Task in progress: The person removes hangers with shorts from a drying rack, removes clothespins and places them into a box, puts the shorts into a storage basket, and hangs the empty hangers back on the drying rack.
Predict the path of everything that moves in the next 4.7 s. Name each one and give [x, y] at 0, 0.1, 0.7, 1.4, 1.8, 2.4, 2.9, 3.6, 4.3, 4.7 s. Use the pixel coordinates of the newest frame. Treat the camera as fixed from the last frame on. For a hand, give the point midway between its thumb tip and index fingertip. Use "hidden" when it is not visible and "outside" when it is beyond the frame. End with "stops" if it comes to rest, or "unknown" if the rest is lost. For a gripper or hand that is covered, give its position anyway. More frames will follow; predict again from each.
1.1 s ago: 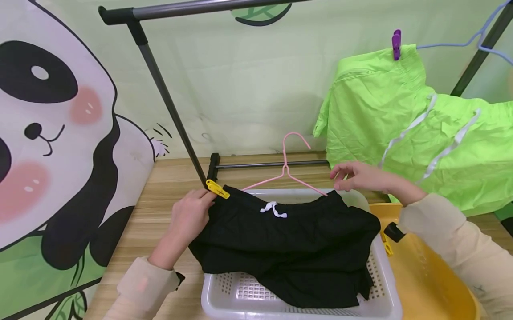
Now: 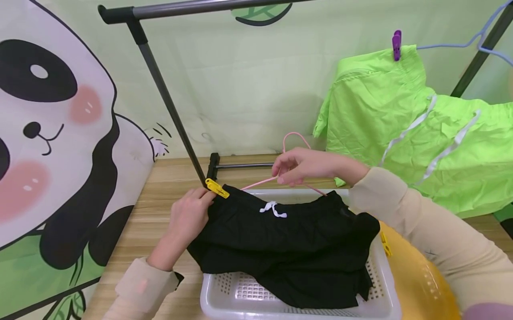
pink wire hanger: [285, 172] [286, 171] [287, 172] [287, 166] [287, 166] [287, 166] [286, 166] [283, 166] [280, 160] [280, 159]
yellow clothespin: [216, 188] [216, 188] [216, 188] [217, 190] [217, 190] [216, 189] [214, 186] [212, 182] [220, 169] [229, 176]
right hand: [272, 179] [266, 177] [240, 176] [214, 186] [212, 188] [211, 185] [209, 180] [208, 175] [216, 163] [223, 170]

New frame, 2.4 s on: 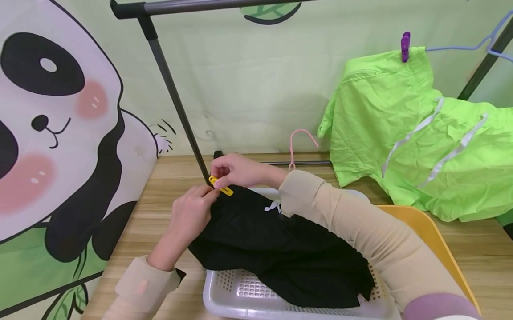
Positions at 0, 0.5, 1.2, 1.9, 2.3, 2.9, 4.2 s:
yellow clothespin: [221, 187] [219, 184] [217, 179] [225, 167] [234, 174] [253, 186] [311, 201]
right hand: [216, 183] [215, 177] [214, 173] [222, 160] [229, 167] [243, 177] [296, 190]

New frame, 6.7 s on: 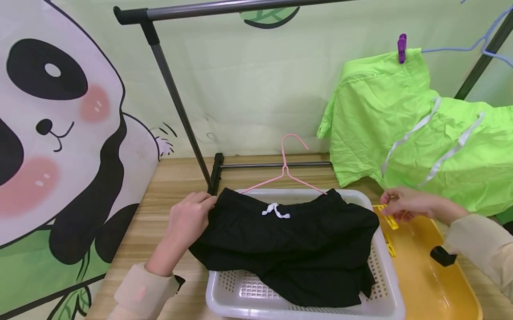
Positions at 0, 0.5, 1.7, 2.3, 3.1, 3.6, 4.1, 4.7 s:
yellow clothespin: [389, 218] [392, 228] [402, 243] stops
right hand: [369, 205] [372, 214] [379, 230] [381, 233] [381, 219] [370, 202] [349, 192] [327, 185]

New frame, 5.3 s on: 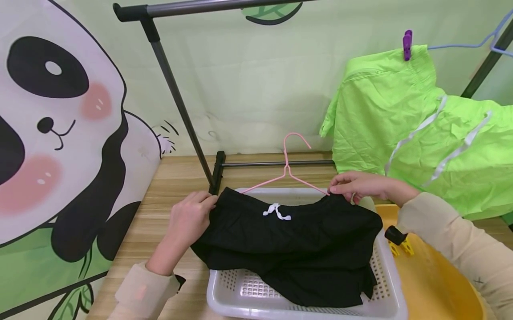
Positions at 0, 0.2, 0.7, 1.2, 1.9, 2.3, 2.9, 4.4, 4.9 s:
black shorts with white drawstring: [289, 244] [290, 245] [291, 246] [293, 247] [299, 247] [301, 244] [302, 244] [295, 240] [292, 239]
pink wire hanger: [287, 171] [288, 171] [290, 173] [289, 173] [292, 176] [297, 171] [284, 178] [274, 177] [267, 176]
left hand: [215, 197] [215, 198] [215, 198] [220, 202] [232, 208] [236, 194] [260, 187] [256, 186] [249, 183]
right hand: [321, 189] [322, 192] [323, 201] [327, 201] [335, 199] [339, 198] [330, 200] [336, 199] [348, 200]

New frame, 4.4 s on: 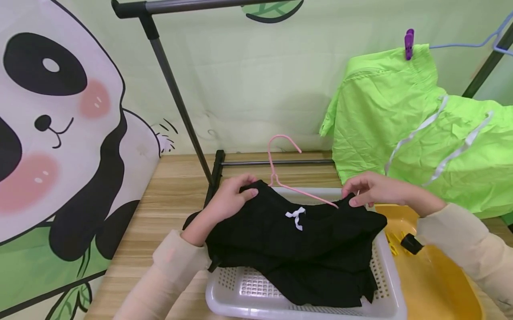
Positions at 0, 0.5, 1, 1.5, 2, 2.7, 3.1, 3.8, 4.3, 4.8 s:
pink wire hanger: [274, 177] [267, 175] [261, 174] [253, 164] [257, 165] [271, 171] [276, 174] [279, 175] [280, 176] [283, 170]
left hand: [256, 185] [248, 182] [244, 182] [240, 179] [243, 178] [253, 181] [255, 181] [258, 181] stops
right hand: [336, 199] [348, 200] [352, 201] [353, 208] [345, 219] [327, 205] [309, 197] [285, 185] [278, 186] [278, 181]

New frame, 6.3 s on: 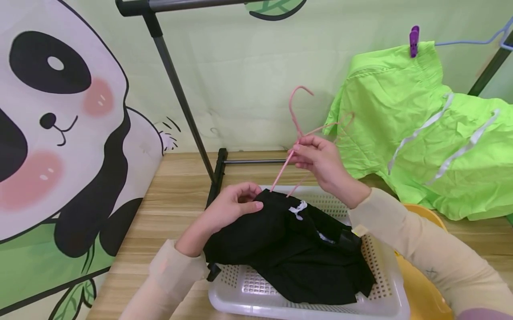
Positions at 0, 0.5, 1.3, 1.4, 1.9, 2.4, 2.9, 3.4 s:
pink wire hanger: [301, 137] [288, 126] [286, 91] [286, 87] [287, 60] [277, 43] [271, 51] [269, 56]
left hand: [260, 197] [259, 204] [257, 212] stops
right hand: [289, 147] [280, 137] [279, 106] [280, 102] [277, 76] [265, 57] [259, 62] [259, 71]

